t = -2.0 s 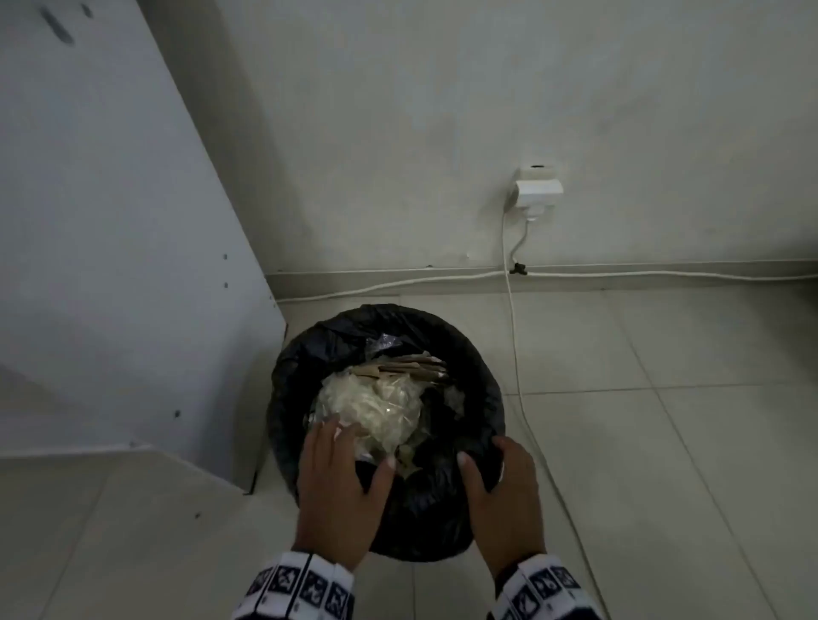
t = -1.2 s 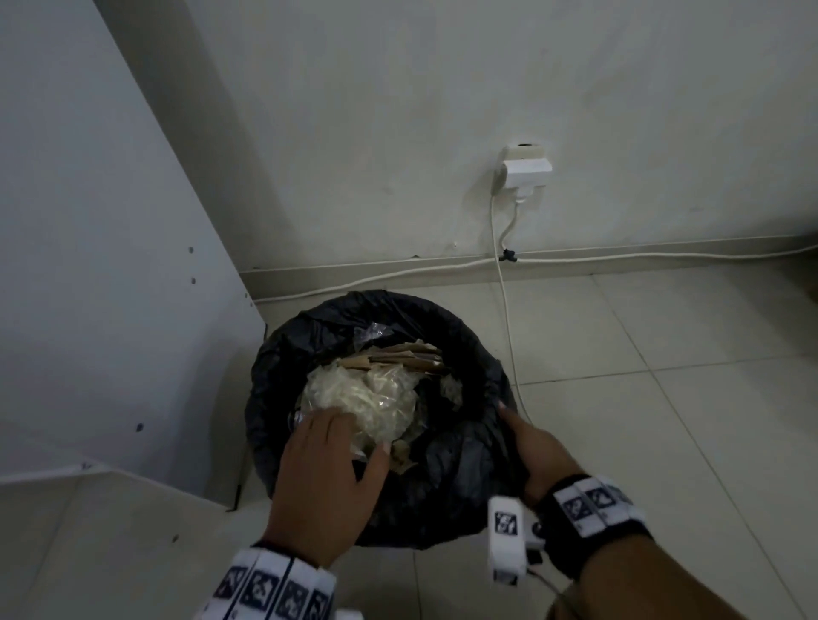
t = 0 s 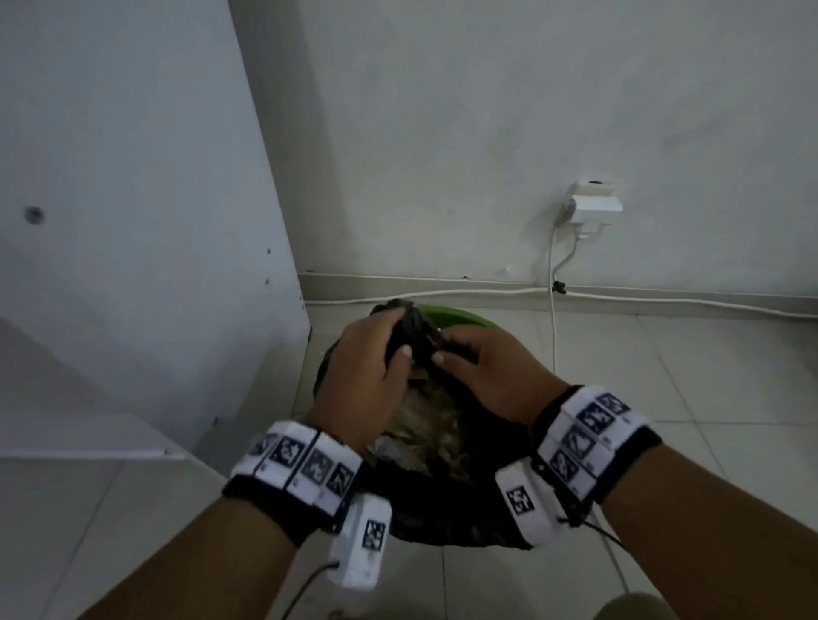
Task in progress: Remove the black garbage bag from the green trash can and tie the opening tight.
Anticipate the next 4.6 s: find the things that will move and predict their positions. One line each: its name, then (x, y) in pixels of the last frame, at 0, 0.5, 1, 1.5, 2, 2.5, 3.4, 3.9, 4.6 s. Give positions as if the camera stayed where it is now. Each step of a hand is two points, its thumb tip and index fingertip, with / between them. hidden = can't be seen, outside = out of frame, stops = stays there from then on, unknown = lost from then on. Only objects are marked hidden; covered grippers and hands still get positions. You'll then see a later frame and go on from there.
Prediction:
black garbage bag with red drawstring: (428, 435) (459, 449) (460, 453) (455, 471) (440, 476) (451, 461) (457, 403) (453, 432) (463, 446)
left hand: (406, 344)/(405, 312) (404, 354)/(404, 359) (395, 357)/(381, 377) (424, 362)/(406, 374) (365, 354)/(374, 354) (362, 433)/(372, 414) (366, 307)/(372, 250) (411, 359)/(415, 359) (452, 315)/(430, 322)
right hand: (433, 357)/(426, 356) (517, 350)/(520, 359) (522, 336)/(522, 348) (462, 334)/(474, 350) (410, 357)/(404, 338) (439, 290)/(454, 298) (447, 416)/(454, 432) (444, 410)/(457, 365) (471, 382)/(505, 391)

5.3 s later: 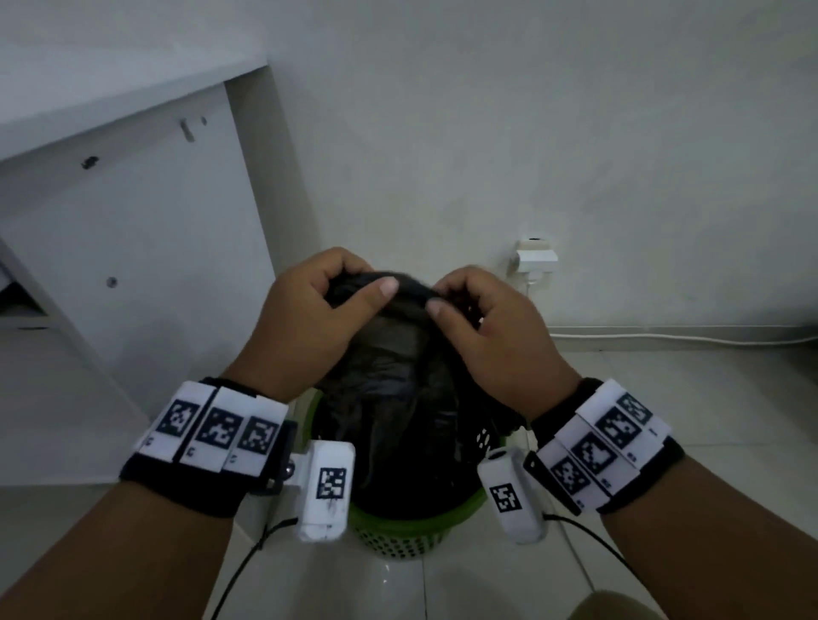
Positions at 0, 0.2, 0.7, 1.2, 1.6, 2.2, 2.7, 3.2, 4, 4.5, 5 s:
black garbage bag with red drawstring: (403, 399) (400, 403) (412, 373) (419, 374) (414, 418) (397, 420) (382, 424) (398, 424) (423, 422) (404, 450) (407, 450)
left hand: (388, 276)/(376, 289) (352, 277)/(341, 282) (400, 228)/(411, 232) (357, 243)/(362, 210) (425, 342)/(415, 364) (476, 383)/(478, 360) (459, 416)/(459, 422) (519, 377)/(488, 304) (488, 328)/(505, 319) (452, 390)/(434, 407) (414, 411)/(409, 423)
right hand: (433, 302)/(433, 297) (448, 341)/(449, 337) (467, 238)/(463, 232) (484, 242)/(488, 241) (503, 351)/(509, 345) (495, 375)/(487, 344) (491, 378)/(483, 378) (509, 346)/(499, 336) (547, 251)/(531, 252) (465, 376)/(466, 384) (508, 433)/(506, 424)

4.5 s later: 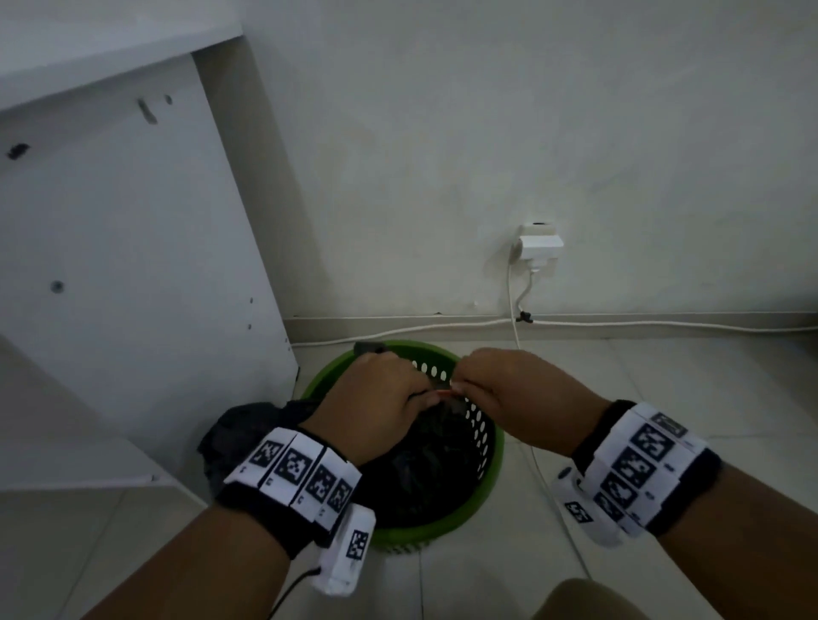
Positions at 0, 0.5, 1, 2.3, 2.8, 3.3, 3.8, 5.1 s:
black garbage bag with red drawstring: (390, 460) (397, 455) (394, 472) (385, 459) (396, 436) (363, 433) (337, 436) (346, 444)
left hand: (442, 396)/(424, 411) (404, 414)/(399, 425) (422, 399)/(414, 413) (338, 427)/(348, 437) (337, 431)/(337, 463) (298, 367)/(283, 341) (269, 346)/(281, 333) (254, 319)/(259, 320)
right hand: (456, 381)/(457, 388) (504, 436)/(502, 428) (426, 399)/(420, 398) (458, 389)/(456, 397) (473, 349)/(465, 364) (405, 351)/(422, 319) (295, 378)/(299, 319) (314, 378)/(296, 382)

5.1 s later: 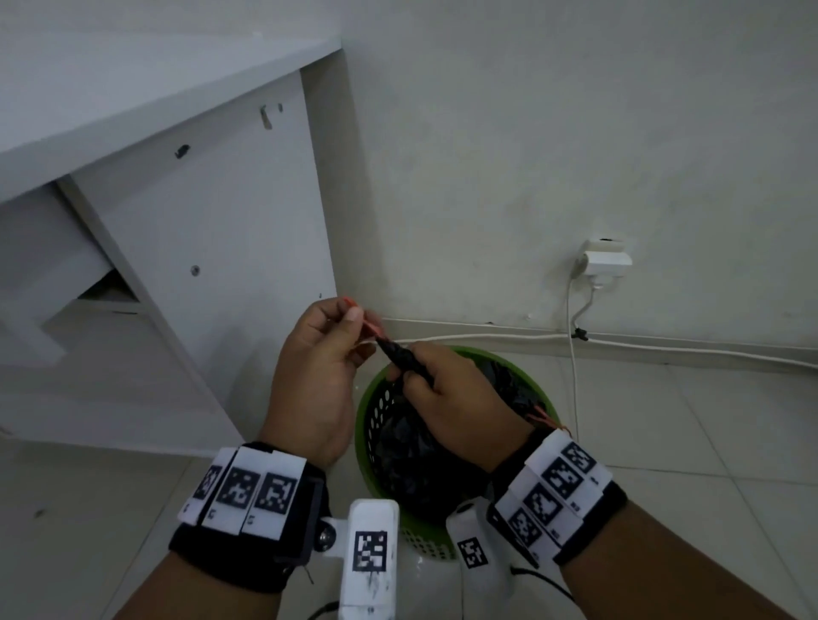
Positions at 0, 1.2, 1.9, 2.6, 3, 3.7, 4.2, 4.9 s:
black garbage bag with red drawstring: (435, 441) (447, 457) (456, 470) (456, 462) (458, 453) (462, 451) (461, 463) (464, 462)
left hand: (356, 314)/(364, 315) (360, 424)/(343, 447) (432, 407)/(419, 436) (419, 417)/(407, 442) (405, 394)/(403, 421) (390, 383)/(379, 423) (458, 381)/(468, 408) (455, 417)/(461, 423)
right hand: (403, 375)/(387, 377) (441, 428)/(446, 424) (433, 433)/(437, 426) (444, 436)/(443, 404) (490, 445)/(497, 411) (514, 387)/(510, 403) (447, 445)/(441, 454) (468, 383)/(464, 401)

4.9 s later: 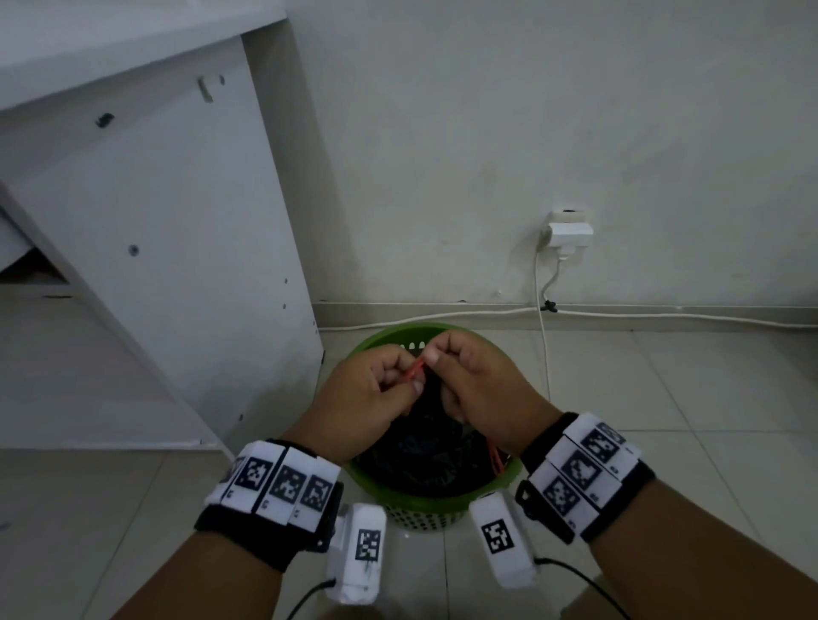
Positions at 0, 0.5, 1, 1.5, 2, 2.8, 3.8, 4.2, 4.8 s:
black garbage bag with red drawstring: (428, 428) (435, 427) (419, 421) (436, 414) (434, 409) (428, 413) (436, 430) (425, 430) (430, 442)
left hand: (418, 386)/(423, 390) (421, 384)/(429, 384) (412, 365)/(422, 376) (425, 347)/(424, 359) (414, 352)/(411, 368) (366, 383)/(357, 404) (419, 368)/(442, 370) (418, 371)/(437, 379) (415, 381)/(420, 365)
right hand: (428, 351)/(426, 370) (424, 365)/(439, 378) (422, 377)/(423, 374) (465, 343)/(455, 372) (504, 299)/(485, 316) (515, 298)/(486, 338) (436, 350)/(454, 367) (407, 422)/(419, 358) (424, 364)/(415, 381)

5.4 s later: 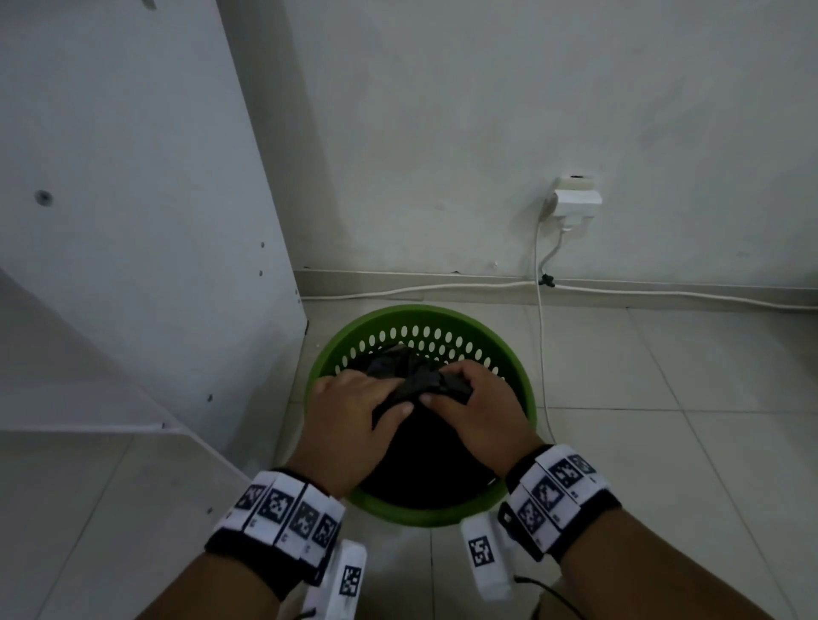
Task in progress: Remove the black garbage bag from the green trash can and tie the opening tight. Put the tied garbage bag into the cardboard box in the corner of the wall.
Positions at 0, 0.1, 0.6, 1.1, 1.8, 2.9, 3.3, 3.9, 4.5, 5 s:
black garbage bag with red drawstring: (422, 435) (418, 434) (415, 432) (413, 439) (403, 431) (479, 343) hidden hidden hidden hidden
left hand: (409, 403)/(410, 394) (400, 390)/(396, 404) (395, 361)/(413, 381) (403, 389)/(416, 389) (410, 529)/(334, 399) (412, 512)/(335, 443) unknown
right hand: (424, 394)/(433, 377) (422, 395)/(433, 372) (422, 384)/(429, 357) (386, 393)/(389, 373) (409, 371)/(409, 365) (508, 142)/(490, 161) unknown

